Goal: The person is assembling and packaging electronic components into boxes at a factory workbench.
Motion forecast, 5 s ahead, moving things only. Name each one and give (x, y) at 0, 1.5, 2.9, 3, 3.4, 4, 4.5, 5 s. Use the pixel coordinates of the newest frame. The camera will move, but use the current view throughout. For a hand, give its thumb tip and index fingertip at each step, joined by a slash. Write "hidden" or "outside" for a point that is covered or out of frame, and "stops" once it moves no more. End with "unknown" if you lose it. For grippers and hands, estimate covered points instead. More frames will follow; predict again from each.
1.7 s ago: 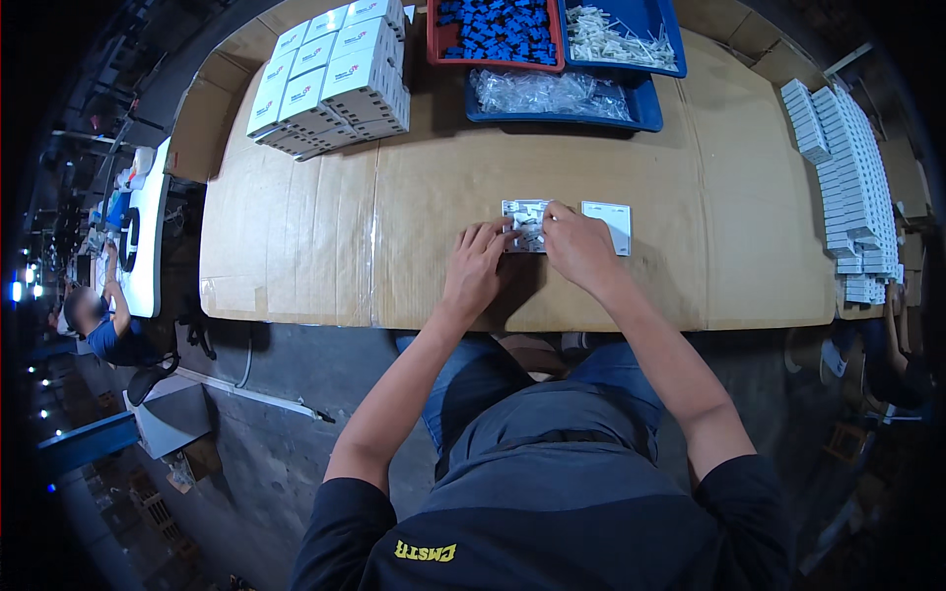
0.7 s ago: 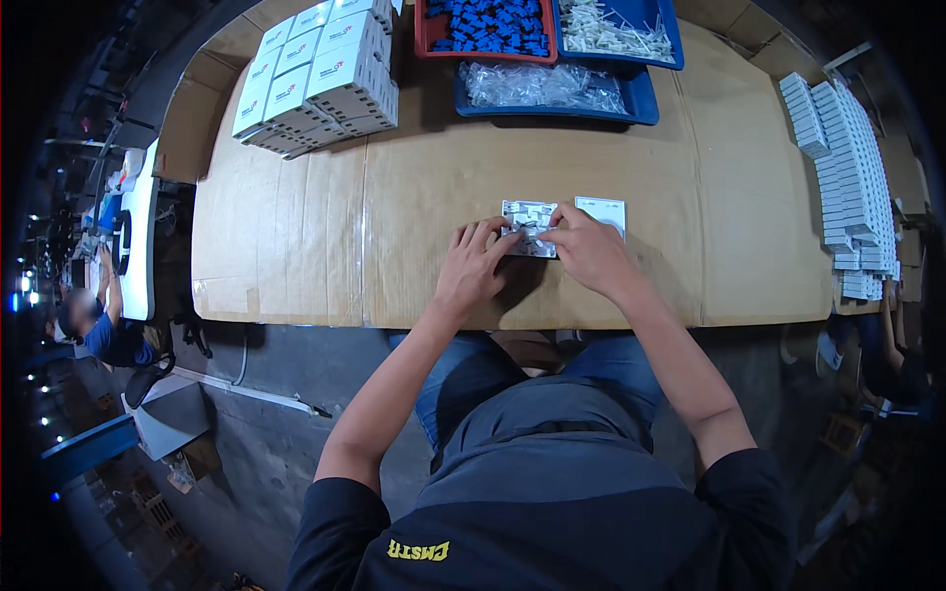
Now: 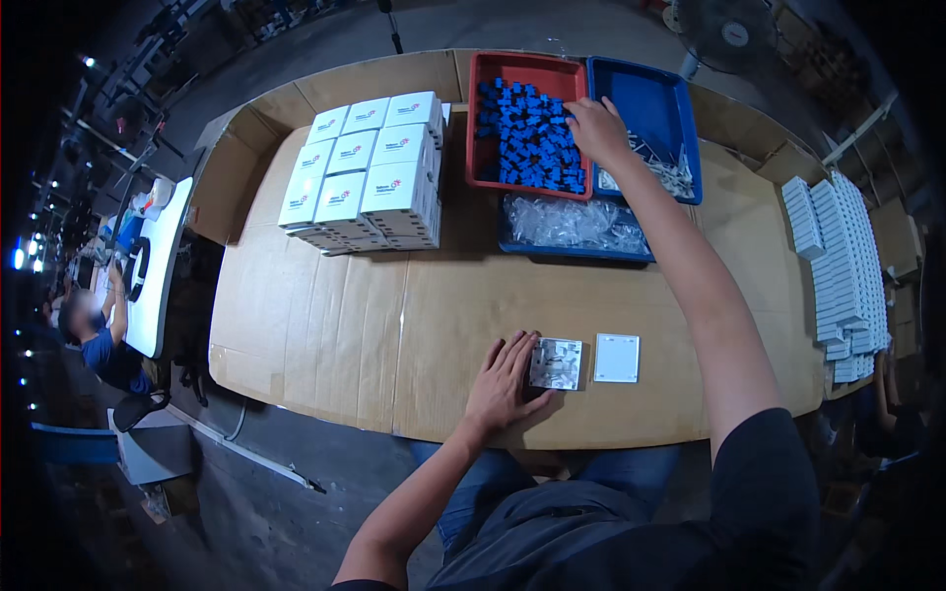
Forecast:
white plastic box base: (556, 363) (556, 363) (556, 363) (556, 363) (556, 363) (543, 350) (533, 399) (571, 411)
white square lid with logo: (616, 358) (616, 358) (616, 358) (616, 358) (616, 358) (629, 367) (624, 371) (612, 396)
small blue connector: hidden (610, 293) (539, 341) (539, 341) (538, 335) (542, 326) (557, 410) (598, 420)
left hand: (552, 395)/(532, 336) (550, 387)/(528, 332) (552, 384)/(526, 332) (553, 385)/(526, 332) (548, 381)/(525, 330) (541, 381)/(515, 331) (495, 384)/(536, 366) (530, 389)/(587, 385)
right hand: (569, 121)/(566, 106) (623, 307)/(621, 282) (543, 352)/(543, 334) (543, 353)/(543, 336) (557, 364)/(559, 334) (644, 366)/(645, 359) (617, 382)/(628, 342) (626, 369)/(587, 349)

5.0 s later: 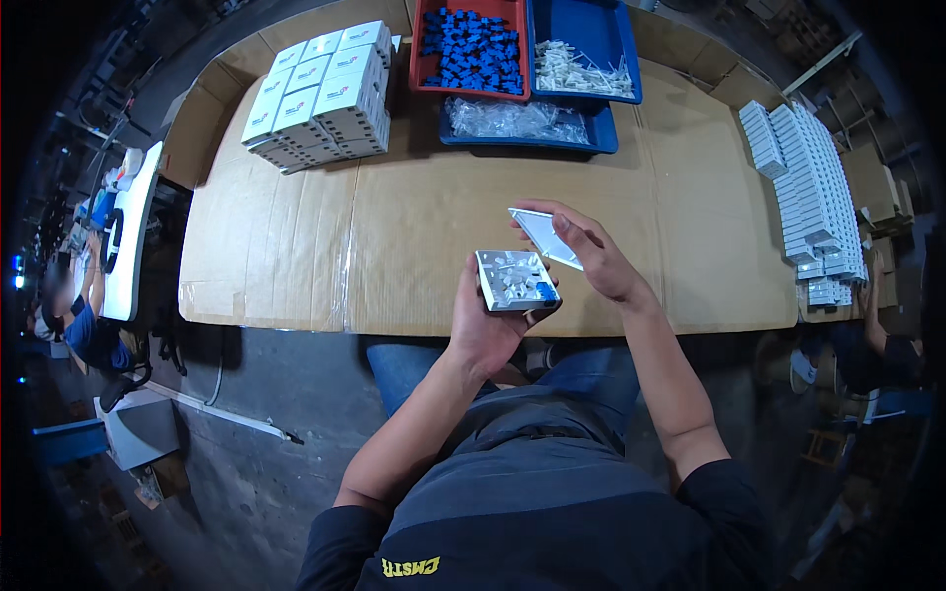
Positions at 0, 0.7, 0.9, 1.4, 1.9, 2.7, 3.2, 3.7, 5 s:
white plastic box base: (516, 281) (517, 285) (517, 285) (524, 287) (528, 285) (508, 293) (523, 294) (514, 285) (539, 315)
white square lid with logo: (545, 236) (504, 262) (501, 262) (511, 268) (514, 266) (508, 286) (520, 295) (514, 282) (534, 289)
left hand: (471, 257)/(530, 253) (472, 256)/(522, 249) (476, 257)/(524, 251) (488, 258)/(532, 255) (491, 258)/(530, 252) (481, 261)/(519, 262) (527, 300)/(524, 266) (517, 299)/(508, 261) (512, 338)/(516, 276)
right hand: (560, 216)/(523, 208) (509, 262)/(495, 248) (509, 264)/(495, 254) (510, 261)/(500, 256) (518, 256)/(503, 259) (511, 321)/(500, 263) (538, 304)/(539, 259) (538, 307)/(544, 277) (545, 336)/(547, 297)

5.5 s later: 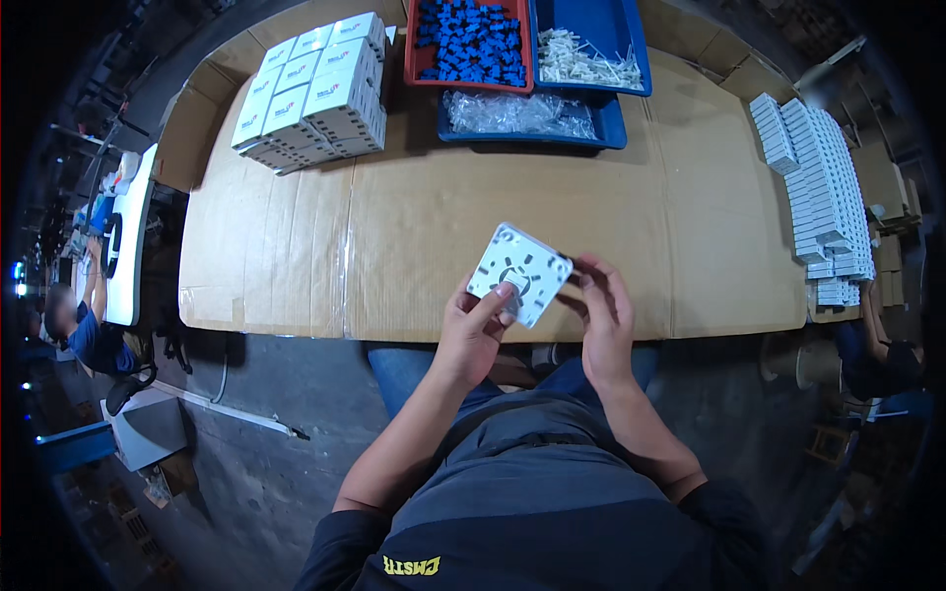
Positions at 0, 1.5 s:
white plastic box base: (519, 275) (819, 276)
white square lid with logo: (519, 275) (819, 276)
left hand: (504, 290)/(501, 275) (645, 337)/(647, 297)
right hand: (577, 282)/(580, 251) (813, 260)/(831, 275)

